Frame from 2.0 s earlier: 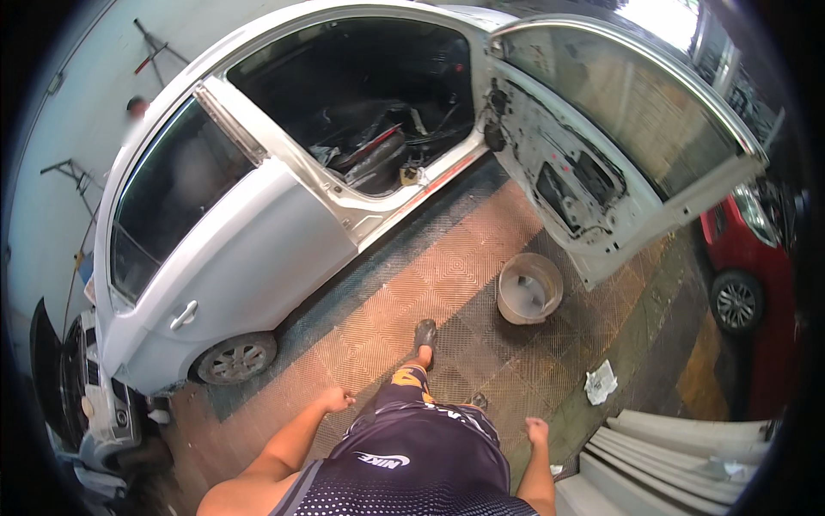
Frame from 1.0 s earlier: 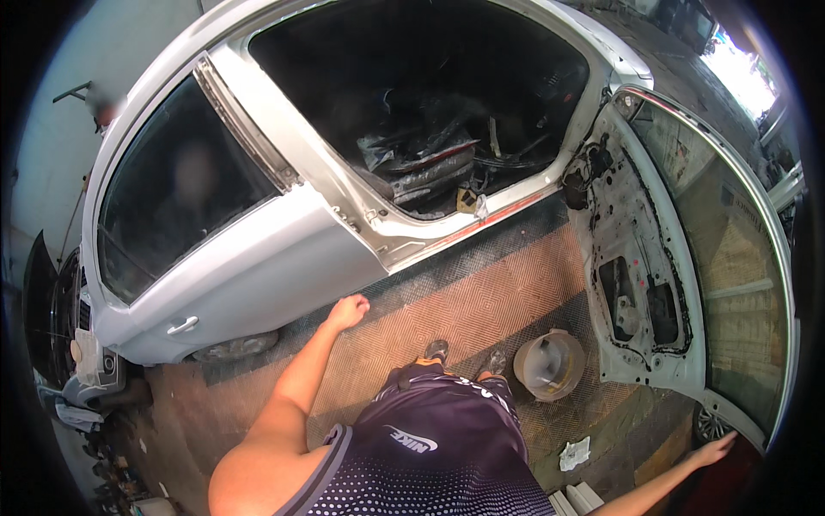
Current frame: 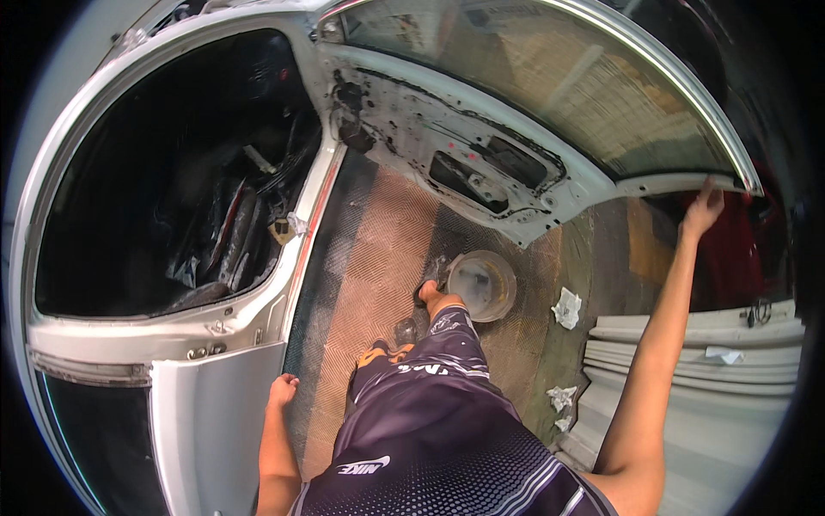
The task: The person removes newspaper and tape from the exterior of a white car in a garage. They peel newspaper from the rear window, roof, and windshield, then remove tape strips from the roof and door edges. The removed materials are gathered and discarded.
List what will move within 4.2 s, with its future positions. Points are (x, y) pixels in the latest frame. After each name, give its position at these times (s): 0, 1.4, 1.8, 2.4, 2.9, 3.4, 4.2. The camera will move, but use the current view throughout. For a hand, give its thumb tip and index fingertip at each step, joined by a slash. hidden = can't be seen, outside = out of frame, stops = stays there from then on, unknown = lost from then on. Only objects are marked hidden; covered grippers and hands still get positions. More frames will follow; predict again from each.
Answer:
white car front door: (516, 129) (342, 154) (272, 180) (290, 154) (274, 180) stops
newspaper masking sheet: (554, 77) (554, 77) (554, 77) (258, 126) (262, 108) (268, 105) (263, 113)
left hand: (296, 380)/(294, 379) (785, 326)/(783, 346) unknown
right hand: (710, 176)/(711, 172) (688, 322)/(703, 294) (579, 337)/(593, 268) unknown

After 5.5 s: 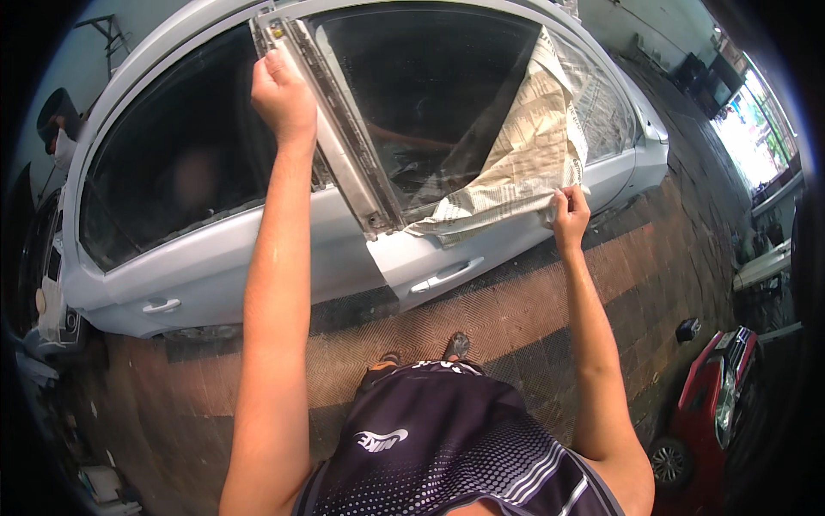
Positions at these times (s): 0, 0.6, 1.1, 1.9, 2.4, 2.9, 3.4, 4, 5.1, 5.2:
white car front door: (470, 174) (460, 171) (461, 167) (454, 176) (452, 164) (483, 166) (499, 173) stops
newspaper masking sheet: (535, 155) (525, 154) (532, 216) (505, 239) (488, 236) (512, 272) (502, 315) (489, 346) outside outside
left hand: (272, 50)/(285, 58) (268, 54)/(272, 55) (246, 64)/(247, 68) (230, 69)/(228, 73) (222, 76)/(221, 77) (312, 95)/(257, 84) (510, 315)/(490, 282) (491, 359)/(483, 339) (428, 436)/(435, 423) (418, 429)/(422, 415)
right hand: (556, 192)/(559, 195) (524, 35)/(567, 44) (599, 245)/(592, 243) (579, 266)/(593, 279) (559, 200)/(557, 201) (623, 268)/(613, 264) (525, 316)/(512, 314) (512, 417)/(526, 418) outside outside

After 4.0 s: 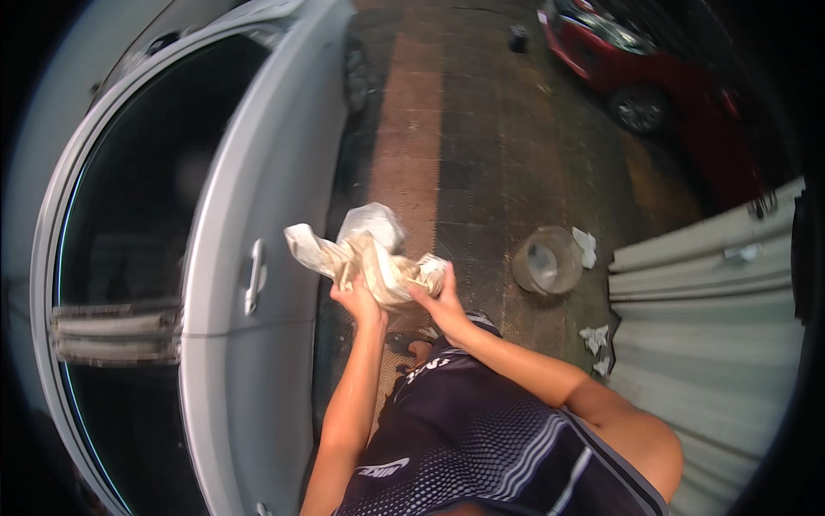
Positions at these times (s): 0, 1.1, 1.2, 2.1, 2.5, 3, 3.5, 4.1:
white car front door: (226, 181) (226, 181) (226, 181) (220, 197) (227, 174) (235, 176) (243, 177) (241, 185)
newspaper masking sheet: (370, 262) (613, 367) (613, 367) hidden hidden hidden hidden hidden
left hand: (362, 274)/(343, 271) (431, 359)/(422, 346) (420, 364)/(410, 353) (264, 279)/(252, 286) (269, 280)/(257, 292) (280, 292)/(261, 313) (285, 298)/(263, 324) (286, 300)/(265, 325)
right hand: (410, 288)/(446, 262) (632, 370)/(628, 371) (627, 367)/(623, 368) (525, 248)/(522, 248) (364, 108)/(365, 108) (268, 66)/(272, 66) (267, 47)/(269, 46) (255, 54)/(251, 53)

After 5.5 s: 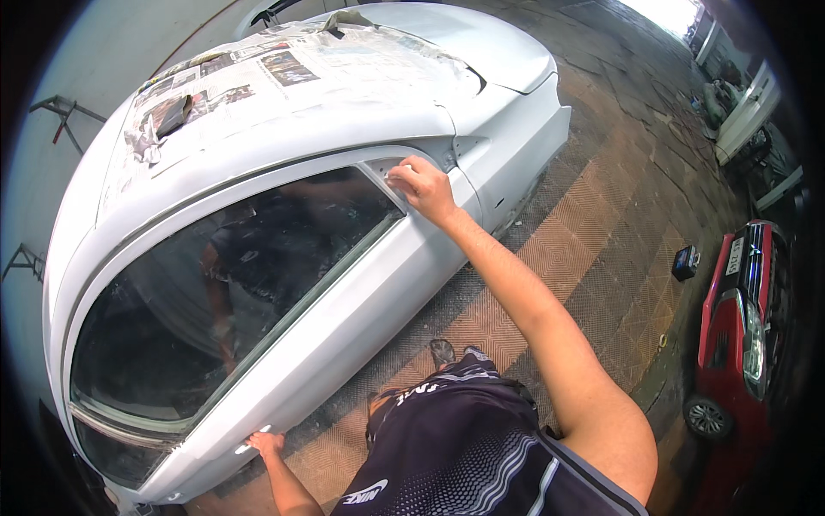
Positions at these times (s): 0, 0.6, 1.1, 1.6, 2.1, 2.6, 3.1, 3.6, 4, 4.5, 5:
white car front door: (297, 322) (294, 320) (298, 321) (295, 335) (300, 317) (314, 343) (394, 390) (440, 401) (450, 398) (431, 404) (367, 395)
small masking tape and paper scrap: (392, 175) (514, 240) (405, 191) (487, 261) (525, 361) (540, 310) (545, 292) (531, 271) (520, 255) (533, 263) (544, 274)
left hand: (285, 432)/(254, 434) (286, 431)/(256, 435) (283, 434)/(250, 434) (285, 442)/(248, 439) (269, 439)/(250, 440) (295, 463)/(284, 464) outside outside outside outside (376, 508)/(352, 513)
right hand: (394, 180)/(393, 174) (517, 227)/(517, 221) (399, 190)/(397, 181) (493, 255)/(490, 259) (527, 348)/(523, 357) (531, 315)/(538, 317) (540, 292)/(541, 296) (515, 263)/(523, 268) (519, 266)/(522, 260) (528, 272)/(535, 268) (537, 276)/(546, 265)

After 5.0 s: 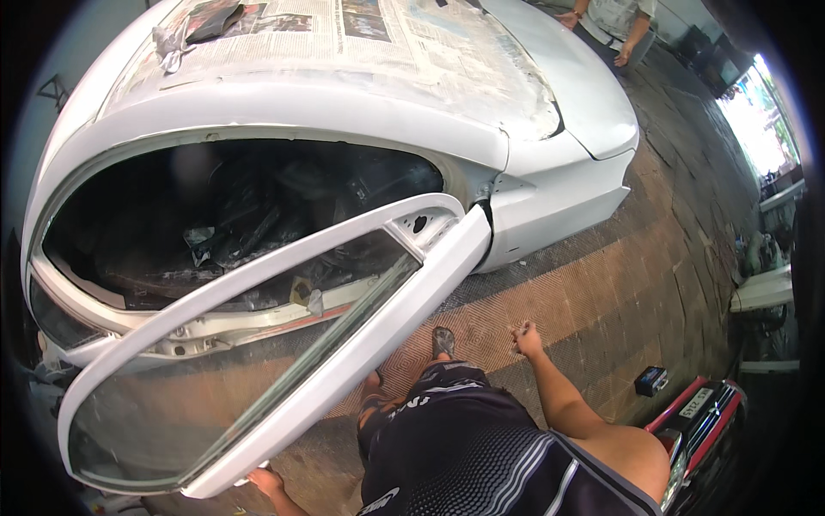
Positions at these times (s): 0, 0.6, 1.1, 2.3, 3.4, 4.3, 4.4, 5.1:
white car front door: (303, 368) (270, 265) (251, 259) stops
small masking tape and paper scrap: (518, 337) (493, 373) (443, 364) (452, 359) (424, 419) (317, 462) (307, 443) hidden
left hand: (270, 468)/(247, 463) (204, 365)/(188, 353) (257, 349)/(247, 342) (448, 353)/(448, 351) (422, 418)/(423, 409) (310, 462)/(309, 460) (303, 450)/(299, 447) (183, 413)/(173, 399)
right hand: (512, 332)/(525, 324) (489, 369)/(494, 375) (453, 361)/(448, 360) (455, 362)/(451, 361) (433, 415)/(429, 415) (344, 410)/(340, 394) (316, 428)/(309, 418) (199, 398)/(200, 386)

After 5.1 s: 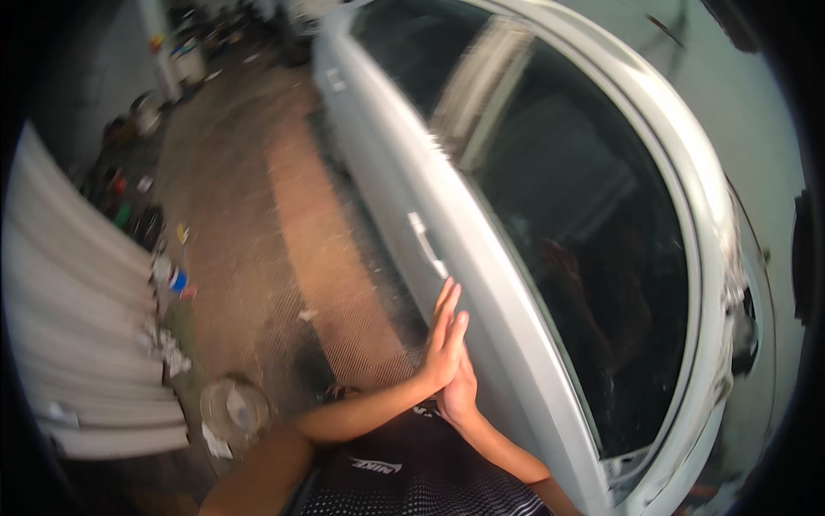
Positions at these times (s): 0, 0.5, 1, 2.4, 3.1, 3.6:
left hand: (461, 322)/(457, 291) (303, 345)/(303, 330) (163, 359)/(158, 353) (340, 362)/(339, 358) (399, 314)/(402, 305) (709, 318)/(718, 296)
right hand: (478, 340)/(465, 317) (321, 294)/(318, 292) (432, 403)/(438, 404) (472, 471)/(470, 472) (517, 417)/(519, 411) (517, 495)/(519, 491)

